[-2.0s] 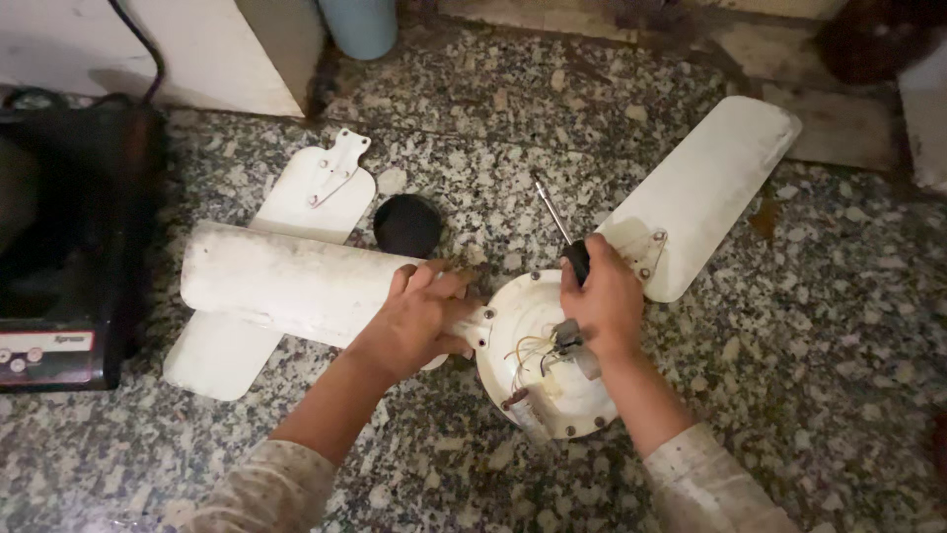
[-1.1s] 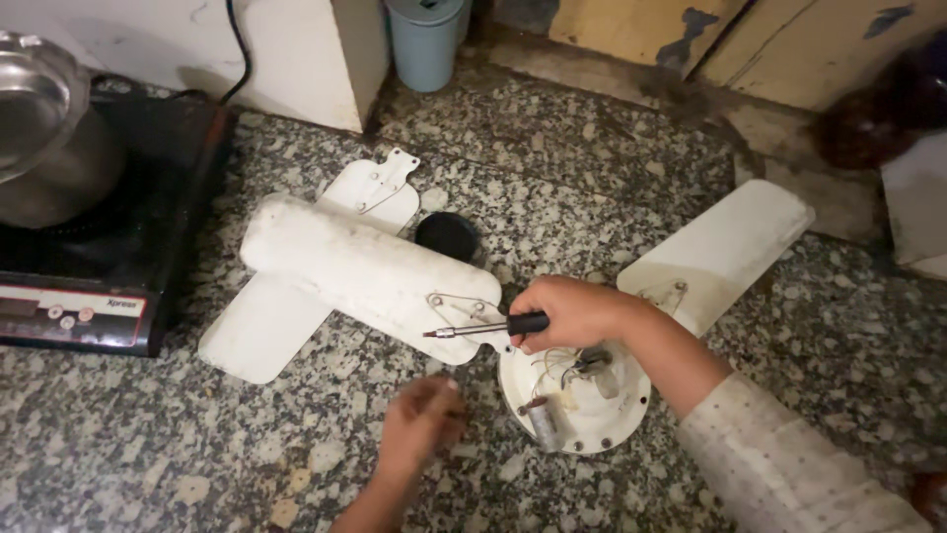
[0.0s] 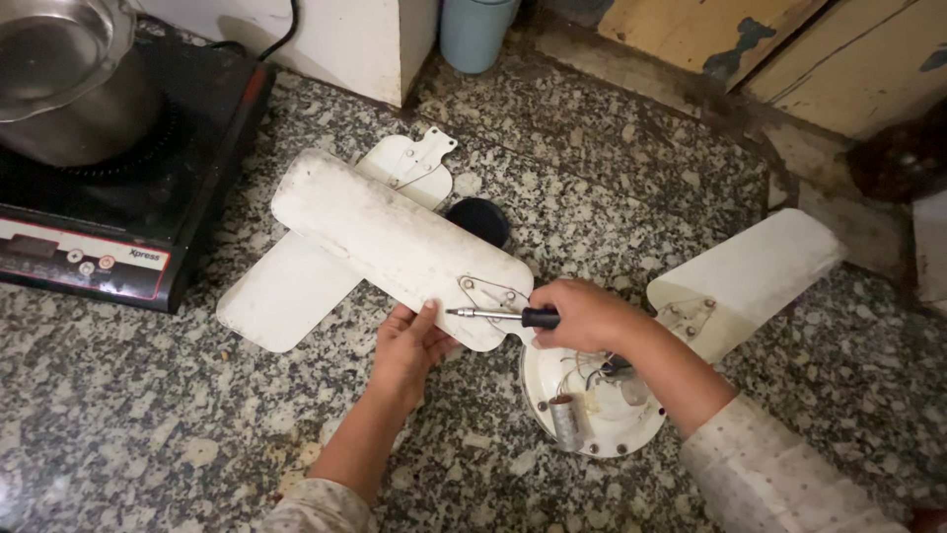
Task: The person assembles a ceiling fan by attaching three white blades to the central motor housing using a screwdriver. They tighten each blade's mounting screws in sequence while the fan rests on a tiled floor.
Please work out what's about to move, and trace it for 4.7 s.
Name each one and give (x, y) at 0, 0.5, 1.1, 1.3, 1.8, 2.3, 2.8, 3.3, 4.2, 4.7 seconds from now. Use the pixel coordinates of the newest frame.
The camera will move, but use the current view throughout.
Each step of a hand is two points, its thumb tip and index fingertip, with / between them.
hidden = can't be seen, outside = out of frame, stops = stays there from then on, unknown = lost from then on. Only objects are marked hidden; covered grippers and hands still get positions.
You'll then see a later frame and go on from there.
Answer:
black-handled screwdriver: (511, 315) (599, 326) (587, 354) (586, 354) (575, 349) (565, 347) (576, 352) (576, 352) (552, 347) (548, 349)
right hand: (537, 347)/(540, 326) (616, 350)/(602, 314) (640, 386)/(597, 348) (637, 380)/(597, 345) (624, 367)/(584, 334) (614, 351)/(569, 319) (610, 356)/(578, 323) (621, 359)/(594, 326) (623, 361)/(615, 356) (598, 357)/(570, 337)

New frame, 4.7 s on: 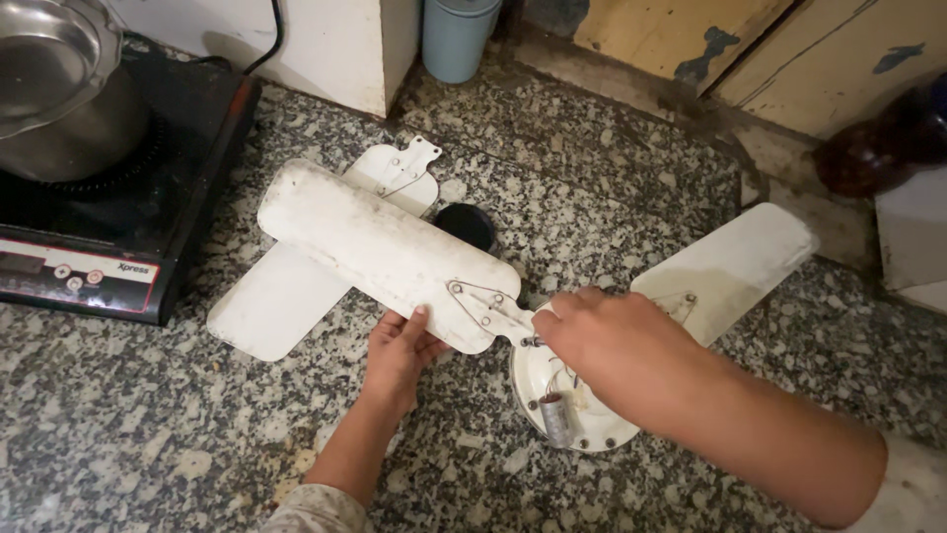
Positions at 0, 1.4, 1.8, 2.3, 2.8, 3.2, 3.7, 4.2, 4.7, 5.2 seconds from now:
black-handled screwdriver: (537, 342) (546, 343) (547, 340) (561, 337) (565, 337) (568, 347) (568, 338) (567, 316) (559, 334) (560, 330)
white ceiling fan motor with two blades: (583, 375) (584, 374) (584, 373) (584, 373) (584, 372) (582, 374) (587, 372) (612, 389) stops
left hand: (423, 306)/(432, 312) (423, 307)/(432, 313) (423, 307)/(430, 312) (424, 306)/(432, 314) (424, 306)/(431, 313) (423, 305)/(431, 313) (427, 310)/(435, 328) (564, 351)/(565, 323) (561, 346)/(563, 317) (555, 340)/(558, 313)
right hand: (585, 348)/(558, 329) (564, 366)/(581, 328) (555, 346)/(580, 318) (559, 361)/(588, 330) (578, 357)/(575, 319) (618, 362)/(596, 330) (541, 349)/(590, 323) (561, 337)/(582, 307) (570, 375)/(572, 328) (581, 369)/(565, 335)

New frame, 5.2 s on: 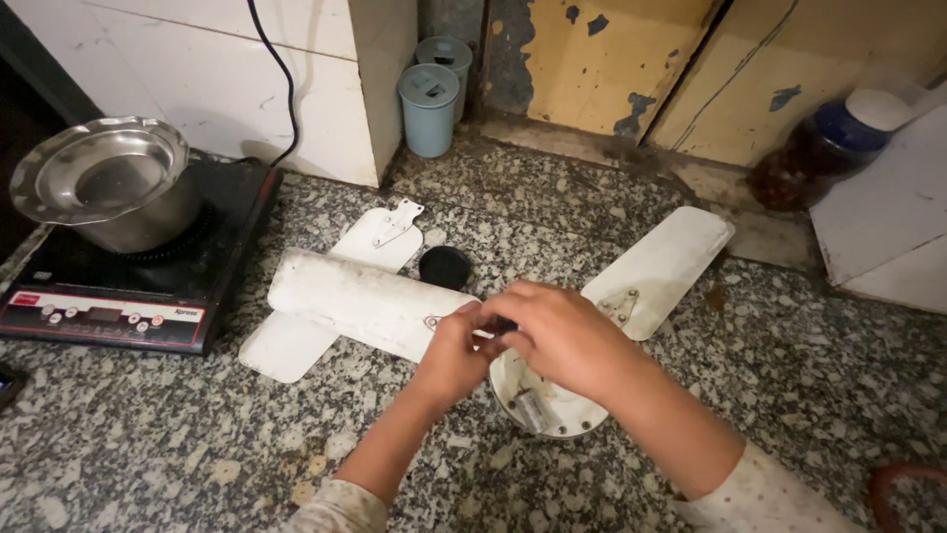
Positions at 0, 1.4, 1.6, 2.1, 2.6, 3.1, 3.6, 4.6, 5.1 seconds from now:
black-handled screwdriver: (499, 326) (499, 330) (500, 336) (508, 346) (507, 348) (516, 350) (538, 342) (603, 336) (604, 357)
white ceiling fan motor with two blades: (552, 373) (552, 373) (552, 373) (550, 380) (548, 375) (549, 377) (550, 376) (559, 370) (569, 392)
left hand: (506, 342)/(507, 320) (513, 347)/(514, 323) (518, 351)/(518, 327) (405, 330)/(375, 334) (404, 334)/(405, 330) (405, 333)/(403, 334) (404, 337)/(403, 336) (400, 344)/(405, 343) (428, 320)/(430, 323)
right hand: (501, 344)/(489, 321) (514, 344)/(502, 319) (515, 352)/(509, 326) (550, 343)/(540, 338) (540, 365)/(537, 368) (532, 348)/(531, 354) (546, 353)/(550, 349) (590, 350)/(604, 345) (577, 387)/(586, 369)

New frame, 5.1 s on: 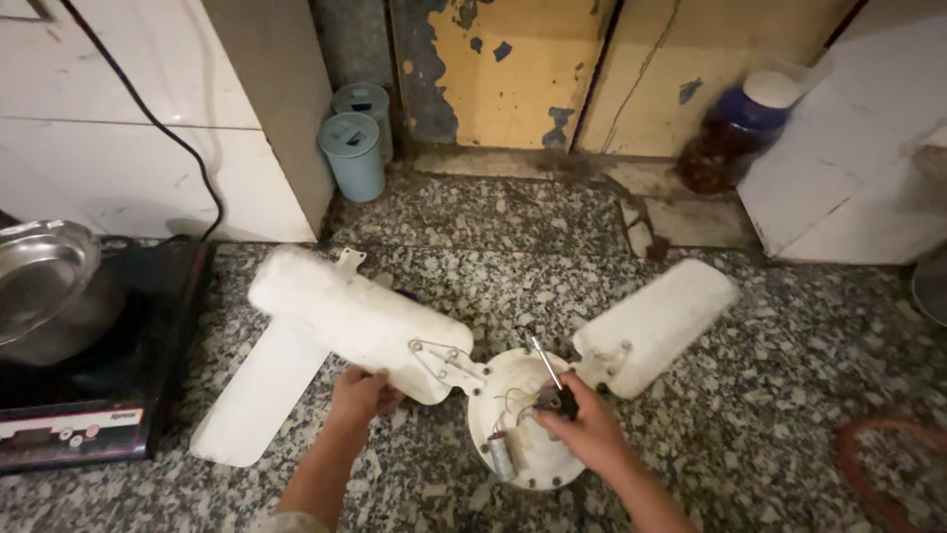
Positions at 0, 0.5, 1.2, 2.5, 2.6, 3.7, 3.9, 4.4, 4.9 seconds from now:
black-handled screwdriver: (556, 378) (576, 391) (553, 344) (551, 362) (547, 363) (462, 352) (466, 349) (460, 345) (456, 350)
white ceiling fan motor with two blades: (530, 419) (540, 419) (513, 374) (526, 347) (514, 352) (493, 355) stops
left hand: (385, 371)/(388, 373) (459, 330)/(458, 317) (479, 392)/(463, 381) (492, 328)/(479, 306) (461, 360)/(427, 341) (465, 368)/(470, 362) (468, 367)/(472, 360) (469, 372)/(472, 366) (471, 373)/(474, 369)
right hand: (534, 414)/(542, 392) (546, 409)/(558, 405) (516, 349)/(531, 354) (552, 345)/(544, 349) (550, 347)/(541, 356) (469, 363)/(462, 353) (473, 360)/(465, 352) (471, 355)/(480, 349) (471, 354)/(487, 351)

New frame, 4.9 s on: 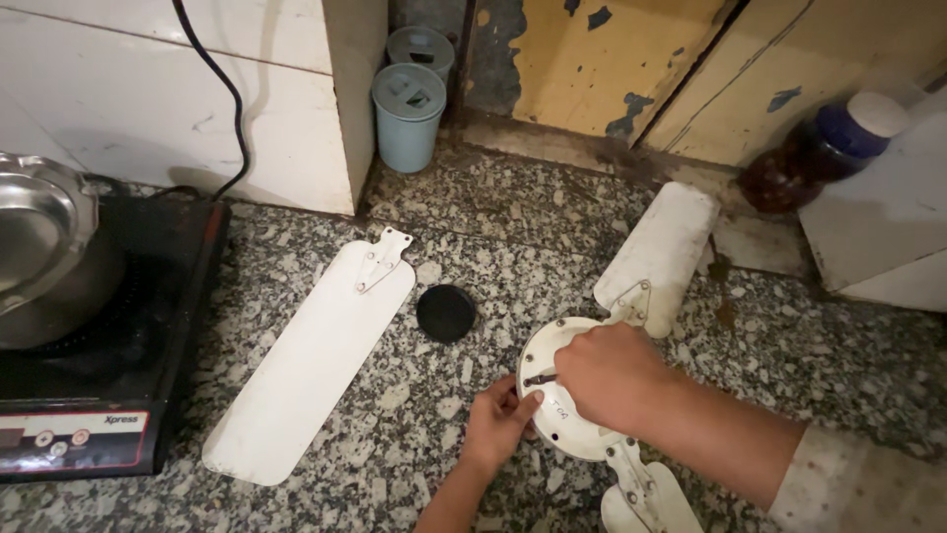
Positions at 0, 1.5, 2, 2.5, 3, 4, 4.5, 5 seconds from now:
left hand: (540, 394)/(537, 386) (538, 397)/(534, 384) (540, 395)/(533, 381) (539, 395)/(532, 379) (538, 394)/(531, 380) (537, 395)/(532, 381) (536, 394)/(529, 380) (537, 397)/(508, 361)
right hand: (571, 387)/(589, 385) (556, 378)/(589, 382) (558, 371)/(587, 366) (562, 370)/(578, 365) (574, 395)/(569, 351) (564, 370)/(588, 373) (564, 378)/(586, 369) (577, 387)/(581, 360)

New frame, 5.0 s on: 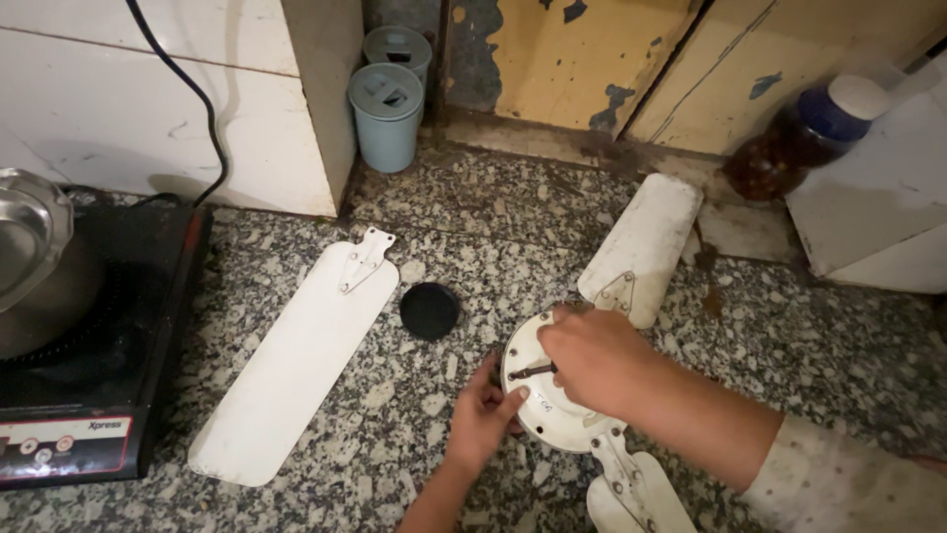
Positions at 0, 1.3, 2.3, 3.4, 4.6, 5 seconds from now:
black-handled screwdriver: (542, 369) (545, 367) (529, 342) (523, 343) (526, 342) (557, 358)
small metal screw: (511, 376) (509, 372) hidden hidden (442, 308) (442, 308)
left hand: (524, 392)/(496, 357) (503, 382)/(511, 370) (506, 399)/(516, 370) (512, 375)/(506, 364) (513, 360)/(504, 337) (518, 363)/(515, 355)
right hand: (560, 380)/(563, 353) (554, 379)/(571, 353) (548, 363)/(547, 355) (542, 366)/(535, 344) (542, 363)/(535, 344) (559, 372)/(550, 353)

